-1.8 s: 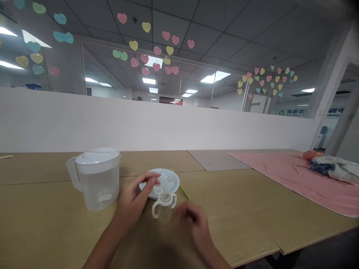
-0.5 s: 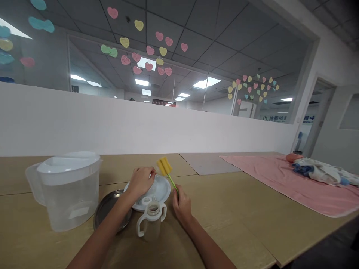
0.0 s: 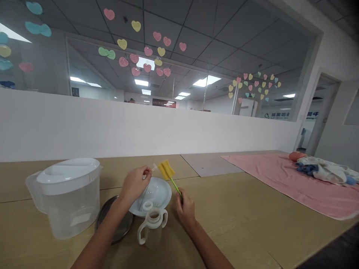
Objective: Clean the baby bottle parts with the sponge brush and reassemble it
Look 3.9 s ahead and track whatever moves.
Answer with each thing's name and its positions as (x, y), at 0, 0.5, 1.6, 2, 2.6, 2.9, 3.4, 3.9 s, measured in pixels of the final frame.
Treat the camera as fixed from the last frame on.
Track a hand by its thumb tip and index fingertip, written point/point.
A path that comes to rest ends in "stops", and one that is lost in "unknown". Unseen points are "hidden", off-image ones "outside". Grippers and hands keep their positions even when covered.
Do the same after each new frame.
yellow sponge brush with green handle: (170, 176) (169, 179) (163, 180) (163, 181) (157, 187) (157, 186) (158, 186) (161, 183)
bottle straw with disc and white weight: (148, 178) (154, 176) (145, 181) (146, 178) (142, 176) (122, 187) (115, 214) (113, 222)
left hand: (150, 172)/(152, 174) (156, 173)/(156, 174) (147, 169)/(147, 171) (150, 168)/(153, 169) (146, 167)/(149, 170) (126, 180)/(128, 181) (117, 201)/(117, 203) (154, 197)/(155, 191)
right hand: (178, 195)/(176, 192) (177, 195)/(174, 192) (174, 197)/(171, 194) (174, 198)/(170, 193) (171, 201)/(167, 196) (171, 200)/(168, 196) (171, 199)/(168, 196) (173, 197)/(171, 195)

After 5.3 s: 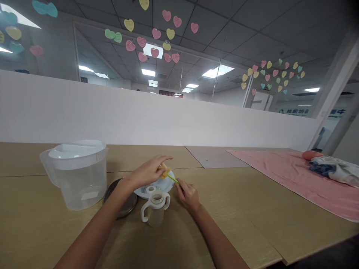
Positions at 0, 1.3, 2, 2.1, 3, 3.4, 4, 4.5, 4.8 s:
yellow sponge brush with green handle: (169, 176) (171, 179) (176, 169) (174, 168) (172, 169) stops
clear dome bottle cap: (160, 170) hidden (115, 186) stops
clear silicone nipple: hidden hidden (155, 171) (151, 169) (133, 183) (123, 191) (120, 196) stops
white screw collar ring: (151, 190) (151, 190) (151, 190) (151, 190) (151, 190) (151, 190) (151, 190) (148, 187) (154, 174)
right hand: (177, 185)/(175, 180) (182, 181)/(180, 180) (183, 180)/(183, 182) (181, 179)/(183, 186) stops

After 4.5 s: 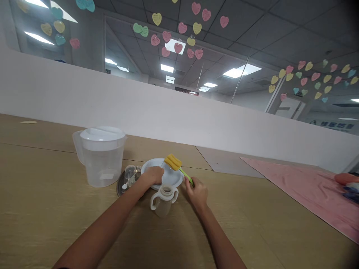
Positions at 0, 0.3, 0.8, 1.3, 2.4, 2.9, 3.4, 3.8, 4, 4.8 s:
yellow sponge brush with green handle: (178, 168) (180, 167) (177, 170) (181, 170) (180, 170) (179, 170) (178, 171) (179, 169) (184, 166) (192, 161)
baby bottle with white handles: (164, 201) (164, 201) (164, 201) (164, 201) (164, 201) (164, 201) (164, 201) (164, 201) (164, 203) (171, 161)
white screw collar ring: (159, 179) (166, 168) (168, 155) (170, 158) (134, 180) (134, 183) (134, 185) stops
left hand: (160, 182)/(160, 180) (164, 173)/(164, 171) (168, 158)/(167, 157) (171, 164)/(172, 155) (138, 185)/(142, 177) unknown
right hand: (187, 178)/(189, 186) (188, 178)/(190, 186) (185, 179)/(187, 185) (188, 180)/(189, 185) (188, 180)/(190, 184) (188, 181)/(189, 184) (188, 181)/(189, 185) (188, 180)/(190, 185) (191, 178)/(192, 186) (197, 175)/(197, 178)

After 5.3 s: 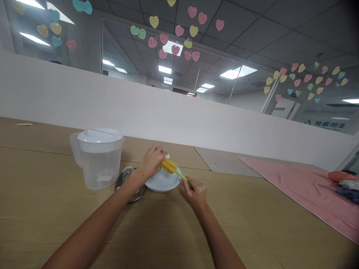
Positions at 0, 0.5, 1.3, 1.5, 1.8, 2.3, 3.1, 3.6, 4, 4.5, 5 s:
yellow sponge brush with green handle: (175, 170) (175, 169) (187, 167) (184, 173) (183, 176) (183, 179) (186, 177) (186, 177) (186, 177) (186, 177) hidden
baby bottle with white handles: (160, 162) (165, 164) (167, 162) (172, 189) (168, 200) stops
bottle straw with disc and white weight: (122, 185) (122, 185) (122, 185) (122, 185) (122, 185) hidden hidden hidden (136, 169) (140, 162) (151, 176)
thin wire straw brush: (152, 175) (152, 175) (152, 175) (152, 175) (152, 175) (153, 174) (154, 173) (163, 164) (172, 156) (172, 146) (155, 148)
left hand: (159, 161)/(167, 156) (164, 166)/(173, 162) (170, 156)/(165, 141) (179, 184)/(180, 162) (173, 202)/(180, 186) (170, 173)/(170, 171) (137, 174)/(135, 174) (134, 174)/(135, 176) (133, 168)/(134, 170) (142, 161)/(143, 160) (153, 177)/(155, 176)
right hand: (184, 181)/(184, 180) (180, 178)/(182, 177) (192, 177)/(193, 185) (189, 180)/(191, 187) (188, 180)/(190, 188) (187, 184)/(190, 189) (158, 171)/(153, 172) (165, 166)/(160, 166) (173, 157)/(169, 149) (176, 152)/(174, 146) (159, 161)/(156, 145)

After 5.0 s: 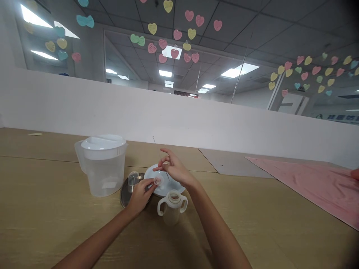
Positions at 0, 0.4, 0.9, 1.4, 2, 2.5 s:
thin wire straw brush: (157, 153) (158, 159) (163, 156) (162, 159) (157, 169) (150, 175)
right hand: (163, 166)/(160, 150) (157, 169)/(153, 169) (163, 167)/(160, 167) (165, 172)/(158, 172) (157, 167)/(155, 173) (152, 168)/(158, 182)

